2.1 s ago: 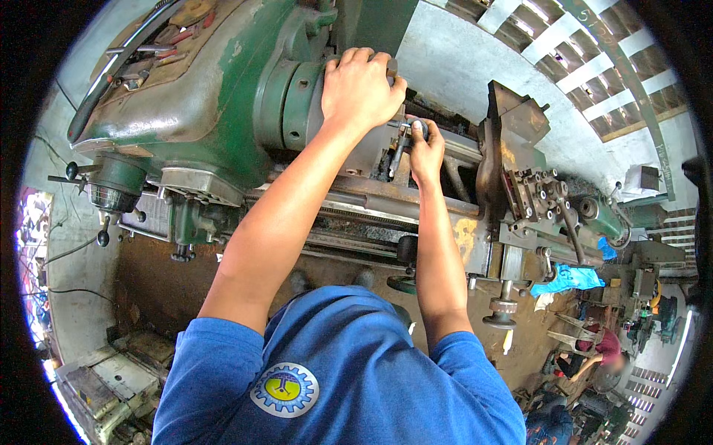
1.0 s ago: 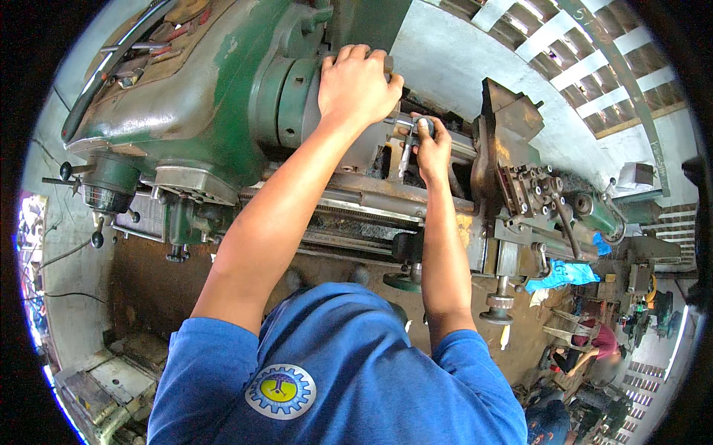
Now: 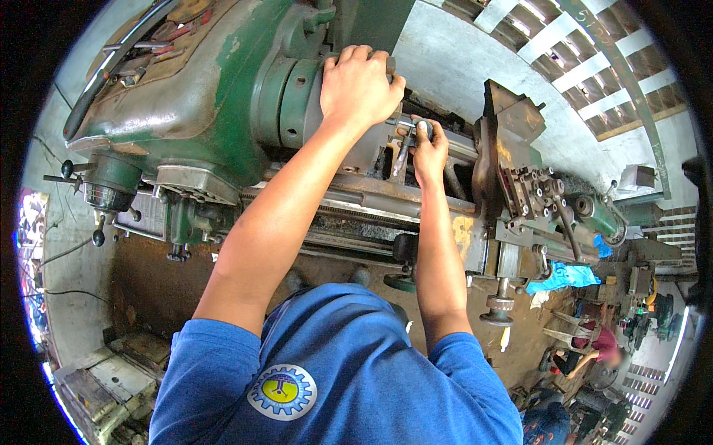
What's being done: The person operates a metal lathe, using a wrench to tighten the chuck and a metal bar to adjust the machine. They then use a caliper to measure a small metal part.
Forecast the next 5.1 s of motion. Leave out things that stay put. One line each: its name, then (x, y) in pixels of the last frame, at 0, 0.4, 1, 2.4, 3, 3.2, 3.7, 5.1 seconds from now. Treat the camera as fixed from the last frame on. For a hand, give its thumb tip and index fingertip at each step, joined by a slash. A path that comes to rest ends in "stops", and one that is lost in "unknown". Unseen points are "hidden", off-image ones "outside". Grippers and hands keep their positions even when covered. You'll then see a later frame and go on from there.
micrometer with blue frame: (408, 142) (407, 143) (417, 148) (395, 139) (396, 144) (393, 145) (397, 143) (475, 175)
round steel lathe chuck: (356, 129) (357, 129) (356, 128) (354, 129) (354, 128) (355, 128) (353, 129) (348, 116)
left hand: (394, 77)/(379, 55) (395, 78)/(380, 56) (394, 79)/(380, 56) (395, 78)/(380, 55) (395, 75)/(379, 60) (395, 77)/(380, 56) (397, 75)/(379, 61) (410, 81)/(392, 60)
right hand: (420, 120)/(416, 116) (419, 123)/(424, 123) (430, 126)/(425, 125) (409, 117)/(413, 117) (408, 116)/(411, 117) (408, 117)/(414, 118) (408, 116)/(413, 120) (489, 145)/(484, 137)

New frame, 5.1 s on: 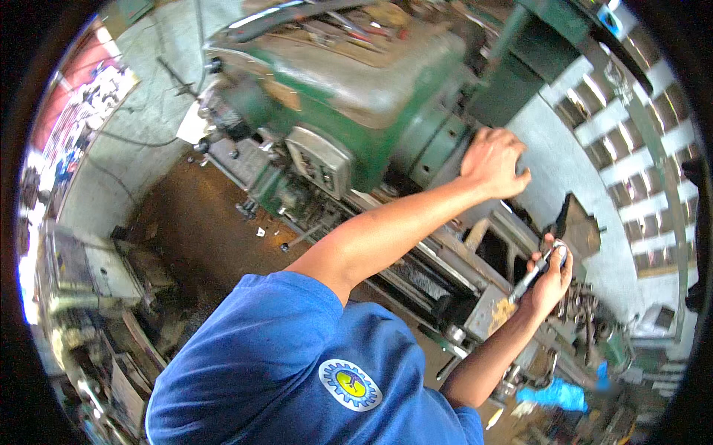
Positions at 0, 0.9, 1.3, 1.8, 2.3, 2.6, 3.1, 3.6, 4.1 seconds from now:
micrometer with blue frame: (539, 267) (461, 91) (395, 15) (389, 25) (386, 27) (392, 36) stops
flat metal file with grey and orange handle: (299, 13) (299, 13) (299, 13) (299, 13) (299, 13) (326, 6) (270, 15) (540, 298) (490, 232)
round steel lathe chuck: (468, 178) (477, 177) stops
speed selector handle with black knob: (214, 66) (248, 104) stops
left hand: (527, 174)/(520, 151) (279, 97)/(276, 92) (311, 263)/(302, 241) (305, 244)/(298, 234) (286, 279)/(306, 280) (307, 25)/(291, 9) (217, 62)/(208, 63) (421, 340)/(423, 308) (461, 279)/(455, 282)
right hand: (560, 247)/(558, 240) (423, 26)/(427, 26) (397, 15)/(413, 17) (341, 43)/(384, 31) (338, 52)/(382, 34) (343, 53)/(385, 40) (333, 48)/(377, 35) (640, 257)/(626, 235) (530, 164)/(530, 172)

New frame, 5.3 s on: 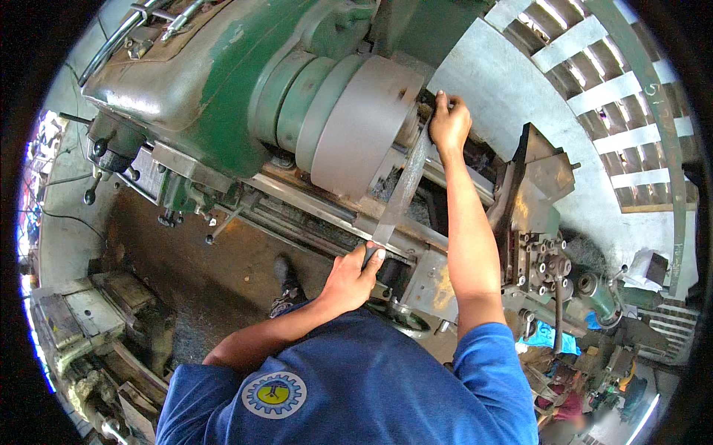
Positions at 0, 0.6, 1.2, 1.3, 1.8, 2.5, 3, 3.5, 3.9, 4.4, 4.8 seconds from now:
flat metal file with grey and orange handle: (402, 191) (401, 192) (401, 195) (401, 194) (400, 194) (406, 192) (402, 194) (410, 186) (414, 182) (395, 192) (411, 178)
left hand: (382, 254)/(376, 260) (383, 255)/(376, 260) (383, 256)/(377, 263) (383, 256)/(377, 263) (380, 257)/(376, 266) (388, 255)/(381, 265) (387, 255)/(383, 265) (393, 248)/(387, 259) (392, 244)/(383, 262) (374, 251)/(365, 268) (397, 238)/(387, 257)

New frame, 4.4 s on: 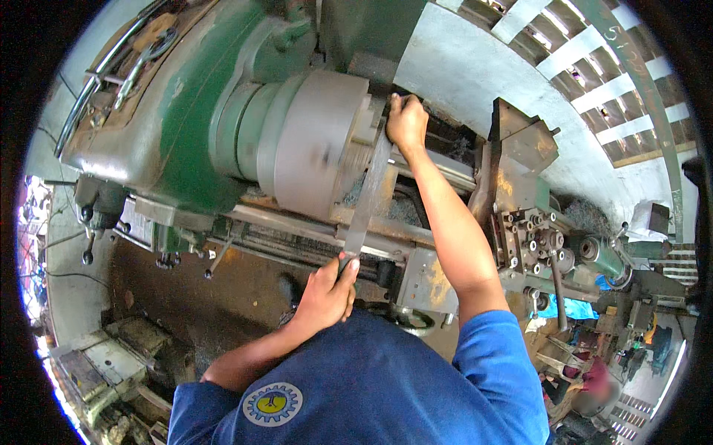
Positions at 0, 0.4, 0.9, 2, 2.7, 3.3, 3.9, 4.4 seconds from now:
flat metal file with grey and orange handle: (369, 198) (381, 181) (370, 192) (369, 183) (398, 195) (54, 149) (287, 235) (384, 203)
left hand: (356, 261)/(352, 278) (374, 244)/(370, 264) (366, 258)/(361, 276) (360, 244)/(357, 260) (363, 292)/(360, 301) (63, 193)/(70, 197) (207, 332)/(214, 320) (366, 279)/(364, 280)
right hand: (392, 94)/(399, 106) (401, 87)/(409, 99) (389, 91)/(397, 101) (394, 86)/(399, 98) (459, 73)/(454, 80) (363, 276)/(363, 263) (496, 254)/(463, 220) (414, 105)/(421, 112)

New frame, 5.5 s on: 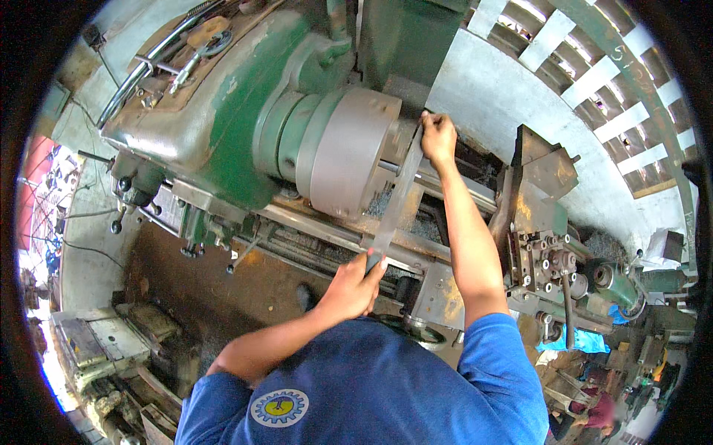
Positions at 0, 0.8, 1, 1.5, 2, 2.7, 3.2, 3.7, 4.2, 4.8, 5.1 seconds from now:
flat metal file with grey and orange handle: (397, 200) (398, 209) (399, 207) (411, 218) (245, 262) (157, 51) (150, 61) stops
long control lever with ball knob: (242, 255) (242, 255) (242, 255) (242, 255) (242, 255) (242, 255) (250, 251) (257, 247) (267, 249) (244, 258) (244, 258)
left hand: (385, 264)/(382, 266) (390, 269)/(388, 275) (391, 268)/(385, 278) (402, 272)/(399, 289) (204, 350)/(213, 335) (146, 77)/(138, 82) (183, 279)/(185, 264) (253, 271)/(250, 265) (253, 256)/(253, 258) (210, 208)/(196, 193) (200, 200)/(185, 200)
right hand: (424, 113)/(430, 121) (419, 114)/(427, 124) (420, 119)/(429, 128) (433, 138)/(442, 146) (512, 230)/(494, 228) (298, 337)/(303, 324) (301, 328)/(306, 315) (314, 337)/(321, 327) (314, 334)/(325, 327) (338, 318)/(345, 318) (338, 320)/(344, 320)

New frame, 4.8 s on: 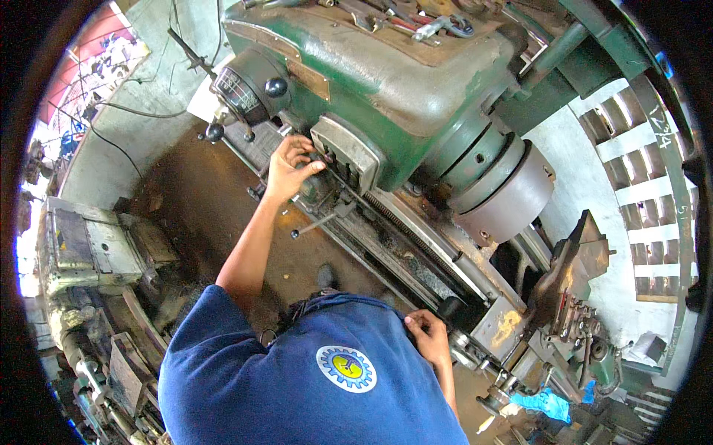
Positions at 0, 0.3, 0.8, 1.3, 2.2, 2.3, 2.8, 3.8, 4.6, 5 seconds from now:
round steel lathe chuck: (508, 198) (508, 198) (508, 198) (508, 198) (505, 199) (507, 196) (509, 200) (484, 181) (512, 192) (511, 195)
speed selector handle with black knob: (276, 87) (276, 87) (256, 60) (212, 40) (233, 39) stops
left hand: (324, 164)/(309, 140) (322, 151)/(304, 143) (270, 30)/(263, 42) (241, 13)/(237, 20) (553, 188)/(539, 182) (552, 187)/(539, 181) (550, 183)/(544, 171) (548, 168)/(530, 143) (491, 231)/(512, 212) (428, 274)/(438, 263)
right hand: (407, 318)/(410, 319) (406, 320)/(408, 321) (408, 315)/(413, 314) (404, 306)/(410, 301) (537, 230)/(536, 230) (542, 227)/(539, 228) (530, 226)/(521, 235) (474, 286)/(466, 299) (442, 324)/(445, 328) (428, 304)/(434, 305)

